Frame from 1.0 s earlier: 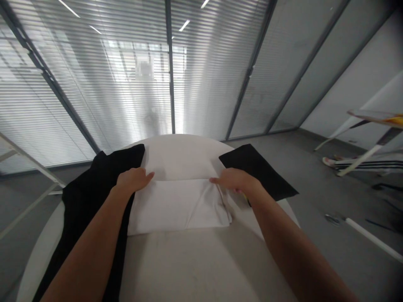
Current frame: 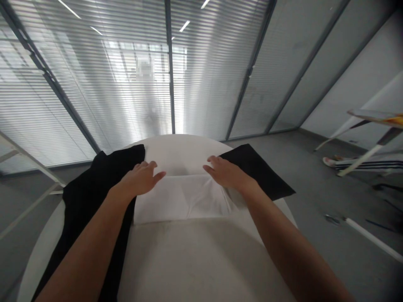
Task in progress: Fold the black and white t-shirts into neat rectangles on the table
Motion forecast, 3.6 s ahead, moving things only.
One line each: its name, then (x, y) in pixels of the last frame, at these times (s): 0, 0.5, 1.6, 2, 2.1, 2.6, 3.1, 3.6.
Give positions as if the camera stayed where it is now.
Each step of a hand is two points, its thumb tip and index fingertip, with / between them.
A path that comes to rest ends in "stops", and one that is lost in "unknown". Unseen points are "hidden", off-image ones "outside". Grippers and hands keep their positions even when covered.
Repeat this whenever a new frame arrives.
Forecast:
white t-shirt: (181, 198) (184, 199) (208, 182) (261, 168) (263, 180) stops
left hand: (164, 175)/(157, 169) (178, 181)/(174, 178) (144, 172)/(143, 166) stops
right hand: (204, 169)/(205, 163) (192, 183)/(195, 178) (215, 172)/(212, 166) (272, 167)/(268, 166) (271, 177)/(270, 178) (251, 166)/(252, 155) (189, 188)/(189, 176) (190, 187)/(189, 176)

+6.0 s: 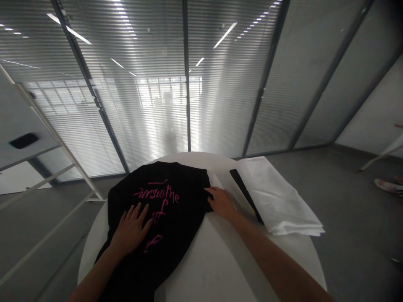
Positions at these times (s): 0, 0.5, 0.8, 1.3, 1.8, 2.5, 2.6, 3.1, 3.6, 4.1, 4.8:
black t-shirt with pink lettering: (153, 222) (155, 223) (158, 225) (168, 230) (175, 232) (191, 228) (191, 228) (188, 231) (181, 238) (180, 243) (182, 252)
left hand: (151, 220)/(147, 205) (153, 220)/(148, 204) (154, 220)/(148, 204) (159, 226)/(156, 209) (170, 231)/(166, 212) (184, 226)/(182, 207) (181, 230)/(180, 213) (185, 280)/(196, 256) outside unknown
right hand: (211, 197)/(205, 189) (213, 189)/(212, 184) (185, 228)/(190, 217) (219, 204)/(213, 204) (212, 239)/(216, 226) (245, 227)/(234, 223) (245, 234)/(234, 225) (239, 283)/(220, 253) (251, 287)/(245, 248) outside (212, 223)/(207, 211)

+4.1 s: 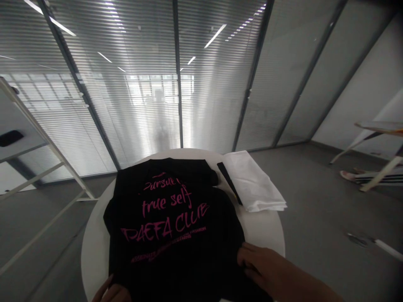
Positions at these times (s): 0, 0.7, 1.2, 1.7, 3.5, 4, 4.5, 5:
black t-shirt with pink lettering: (173, 222) (175, 231) (173, 231) (166, 224) (165, 215) (165, 210) (165, 206) (160, 203)
right hand: (253, 271)/(242, 272) (200, 205)/(196, 197) (201, 219)/(196, 205) (190, 186)/(190, 181) (188, 156)/(189, 153) (129, 173)/(129, 168) (125, 174)/(125, 168) (123, 161)/(125, 165)

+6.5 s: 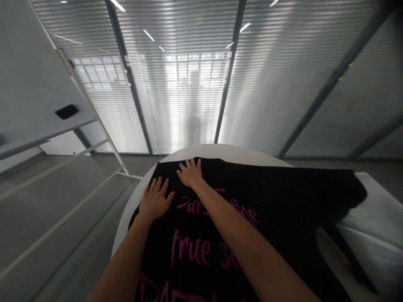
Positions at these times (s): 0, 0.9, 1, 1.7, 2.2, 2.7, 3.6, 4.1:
black t-shirt with pink lettering: (215, 246) (221, 267) (221, 267) (221, 267) (218, 256) stops
left hand: (173, 193)/(168, 179) (169, 194)/(168, 182) (171, 194)/(170, 182) (209, 202)/(203, 188) stops
right hand: (178, 172)/(181, 165) (236, 211)/(232, 196) (236, 211)/(233, 196) (286, 191)/(277, 184) (327, 196)/(339, 183) (331, 192)/(348, 197) (342, 190)/(340, 175) (259, 207)/(245, 192)

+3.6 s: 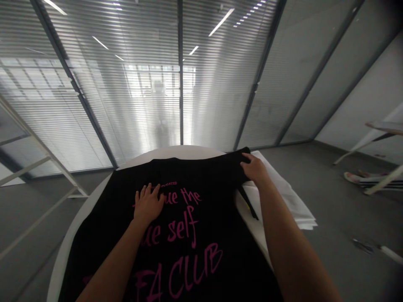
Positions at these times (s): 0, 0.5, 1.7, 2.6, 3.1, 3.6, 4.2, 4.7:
right hand: (243, 163)/(243, 154) (198, 187)/(189, 178) (190, 187)/(190, 185) (197, 168)/(200, 161) (200, 171)/(201, 163) (214, 187)/(216, 184) (211, 184)/(209, 175) (199, 190)/(195, 176)

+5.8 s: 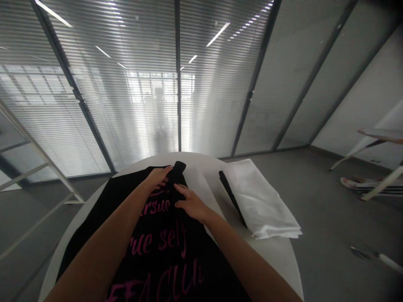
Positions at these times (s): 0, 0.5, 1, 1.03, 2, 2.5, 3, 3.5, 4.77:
black t-shirt with pink lettering: (154, 243) (153, 239) (127, 243) (126, 243) (120, 239) (130, 239) (170, 226) (171, 230) (174, 238)
left hand: (172, 167)/(170, 175) (170, 164)/(169, 165) (128, 165)/(128, 166) (125, 166)/(125, 167) unknown

